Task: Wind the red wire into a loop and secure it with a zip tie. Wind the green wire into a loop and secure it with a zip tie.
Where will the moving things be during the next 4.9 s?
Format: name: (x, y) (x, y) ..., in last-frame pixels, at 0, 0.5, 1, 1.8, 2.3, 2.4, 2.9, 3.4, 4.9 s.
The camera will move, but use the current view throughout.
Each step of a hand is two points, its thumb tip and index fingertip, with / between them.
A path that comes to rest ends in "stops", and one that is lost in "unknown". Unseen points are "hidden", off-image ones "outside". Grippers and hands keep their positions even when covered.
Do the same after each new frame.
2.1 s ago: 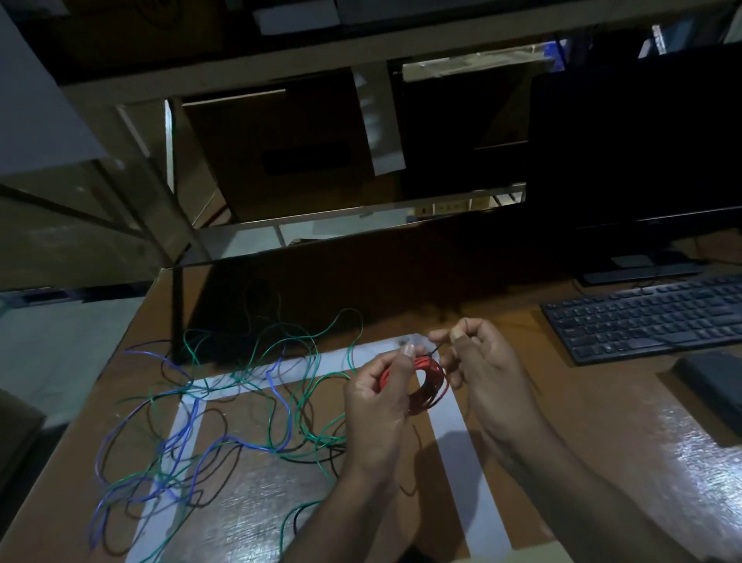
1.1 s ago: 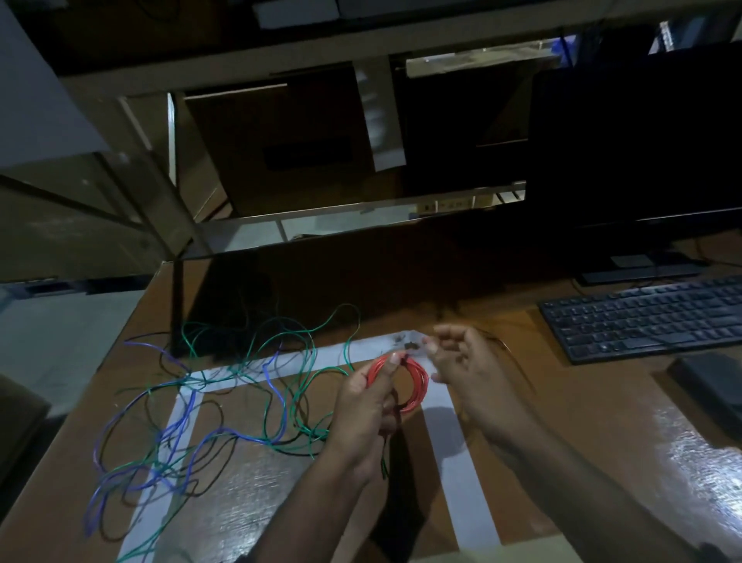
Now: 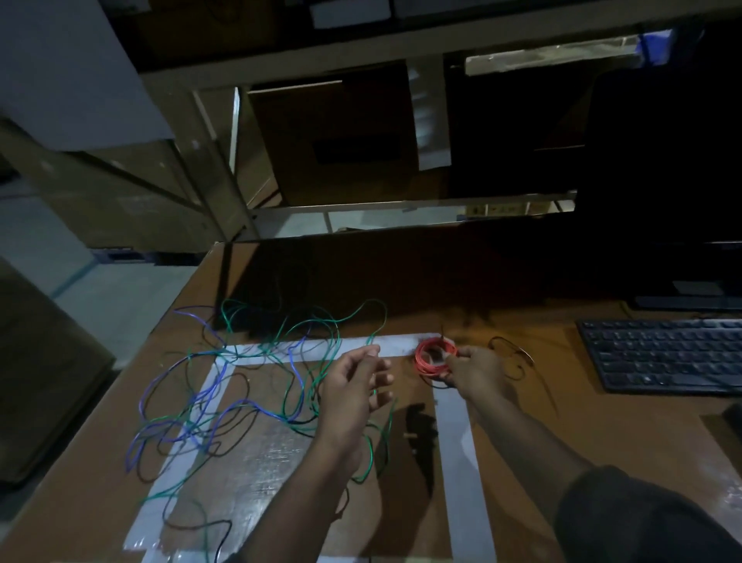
green wire: (315, 377) (315, 377) (352, 412) (319, 402) (305, 423) (291, 429) (266, 396) (281, 367) (255, 358)
left hand: (374, 346)/(379, 345) (340, 372)/(347, 370) (314, 419)/(324, 411) (269, 398)/(272, 391) (322, 471)/(328, 414) (306, 432)/(306, 430) (277, 331)/(281, 304) (240, 315)/(274, 331) (214, 345)/(219, 368)
right hand: (445, 350)/(450, 349) (424, 382)/(425, 364) (375, 442)/(370, 444) (380, 373)/(361, 361) (330, 336)/(310, 311) (334, 338)/(316, 313) (264, 448)/(239, 457) (240, 359)/(253, 369) (283, 326)/(295, 356)

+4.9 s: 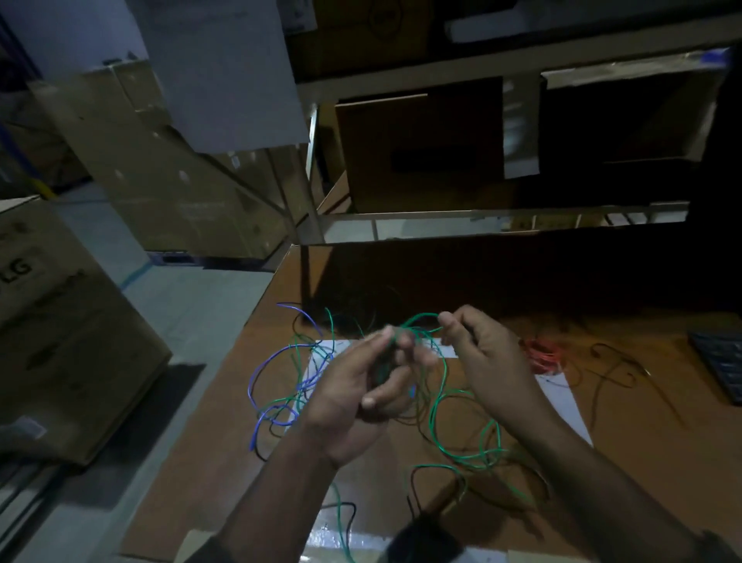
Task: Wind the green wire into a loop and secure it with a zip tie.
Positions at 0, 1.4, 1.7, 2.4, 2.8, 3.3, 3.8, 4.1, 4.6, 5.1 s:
green wire: (412, 342) hidden (363, 313) (337, 293) (321, 299) (361, 316) (325, 278) (373, 314) (306, 280) (374, 324)

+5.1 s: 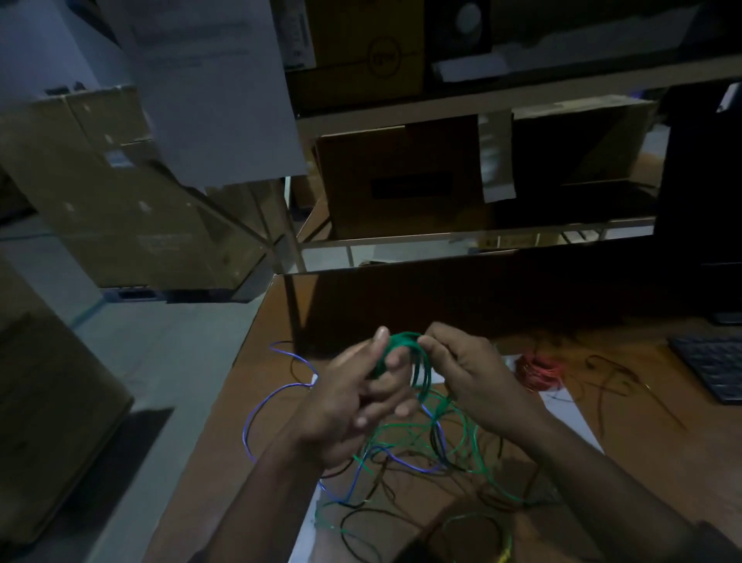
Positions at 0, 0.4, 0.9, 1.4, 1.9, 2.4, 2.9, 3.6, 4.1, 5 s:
green wire: (403, 358) (331, 299) (401, 351) (365, 339) (340, 320) (273, 288) (342, 295) (259, 269) (349, 276) (310, 277)
left hand: (391, 325)/(401, 363) (300, 271)/(318, 294) (387, 324)/(398, 367) (331, 305)/(340, 333) (305, 293)/(314, 317) (235, 263)/(246, 285) (302, 269)/(320, 297) (218, 243)/(227, 268) (301, 246)/(317, 276) (269, 245)/(290, 269)
right hand: (419, 333)/(430, 357) (419, 407)/(413, 413) (423, 336)/(421, 356) (407, 355)/(397, 374) (445, 346)/(434, 350) (477, 363)/(466, 357) (382, 375)/(379, 345) (428, 403)/(434, 369) (373, 391)/(361, 369) (386, 356)/(421, 370)

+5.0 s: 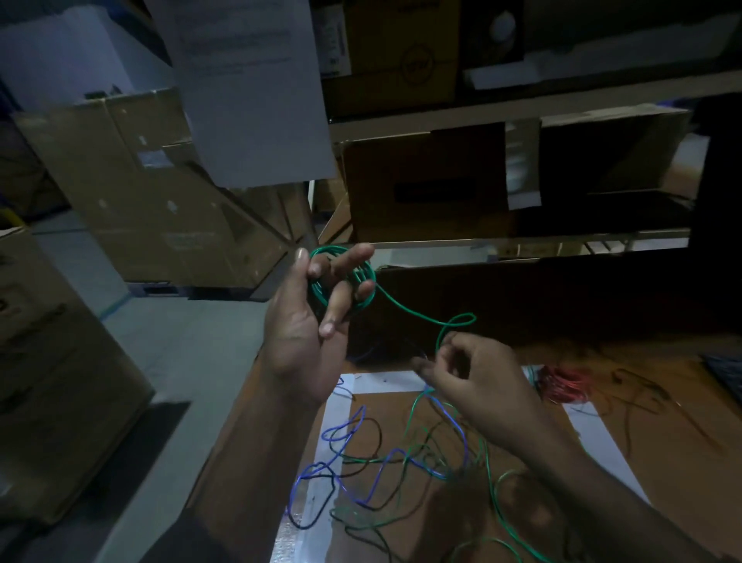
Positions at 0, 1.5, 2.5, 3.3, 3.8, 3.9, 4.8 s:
green wire: (342, 277) (386, 316) (373, 319) (435, 368) (432, 358) (430, 358) (448, 384)
left hand: (304, 245)/(325, 269) (356, 278)/(367, 302) (342, 289)/(357, 307) (426, 340)/(425, 380) (421, 323)/(444, 358) (422, 330)/(433, 363) (438, 355)/(440, 389)
right hand: (412, 358)/(446, 374) (427, 311)/(431, 340) (424, 383)/(414, 391) (438, 338)/(433, 329) (443, 327)/(437, 339) (447, 324)/(437, 346) (454, 337)/(452, 379)

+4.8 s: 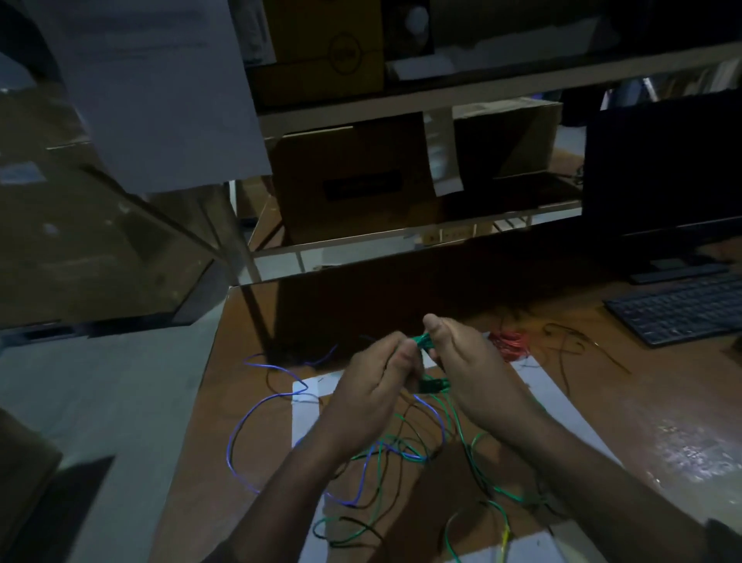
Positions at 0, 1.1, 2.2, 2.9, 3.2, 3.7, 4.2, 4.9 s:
green wire: (427, 360) (469, 354) (569, 355) (544, 328) (537, 329) (538, 318) stops
black zip tie: (562, 352) (562, 352) (561, 351) (569, 334) (555, 346) (539, 342) (536, 333) (520, 311)
left hand: (414, 333)/(420, 366) (443, 326)/(455, 358) (539, 339)/(570, 359) (523, 315)/(537, 339) (514, 318)/(535, 335) (519, 308)/(528, 334) (514, 302)/(511, 337) (514, 306)/(525, 310)
right hand: (426, 314)/(429, 355) (518, 388)/(508, 384) (575, 350)/(574, 351) (579, 333)/(578, 330) (558, 353)/(557, 345) (541, 352)/(546, 354) (534, 335)/(533, 337) (532, 330)/(529, 328)

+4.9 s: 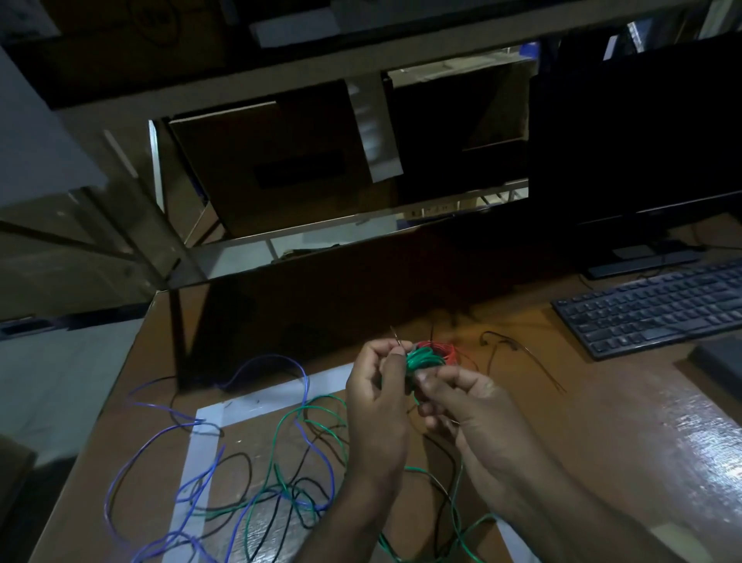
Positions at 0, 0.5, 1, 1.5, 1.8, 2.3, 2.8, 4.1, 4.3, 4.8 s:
green wire: (421, 363) (407, 372) (407, 385) (420, 382) (420, 377) (418, 380) (416, 385) (410, 393) stops
black zip tie: (403, 351) (409, 367) (418, 361) (431, 352) (432, 352) (436, 354) (435, 357) stops
left hand: (397, 344)/(411, 348) (390, 347)/(400, 353) (405, 348)/(414, 358) (417, 351)/(430, 355) (414, 351)/(426, 358) (419, 354)/(428, 357) (419, 355)/(426, 359) (428, 359)/(430, 366) stops
right hand: (415, 375)/(410, 373) (421, 384)/(414, 379) (427, 366)/(422, 353) (440, 357)/(441, 348) (451, 356)/(445, 346) (451, 351)/(446, 344) (450, 357)/(445, 350) (451, 359)/(443, 352) (451, 357)/(443, 350) (447, 366)/(441, 358)

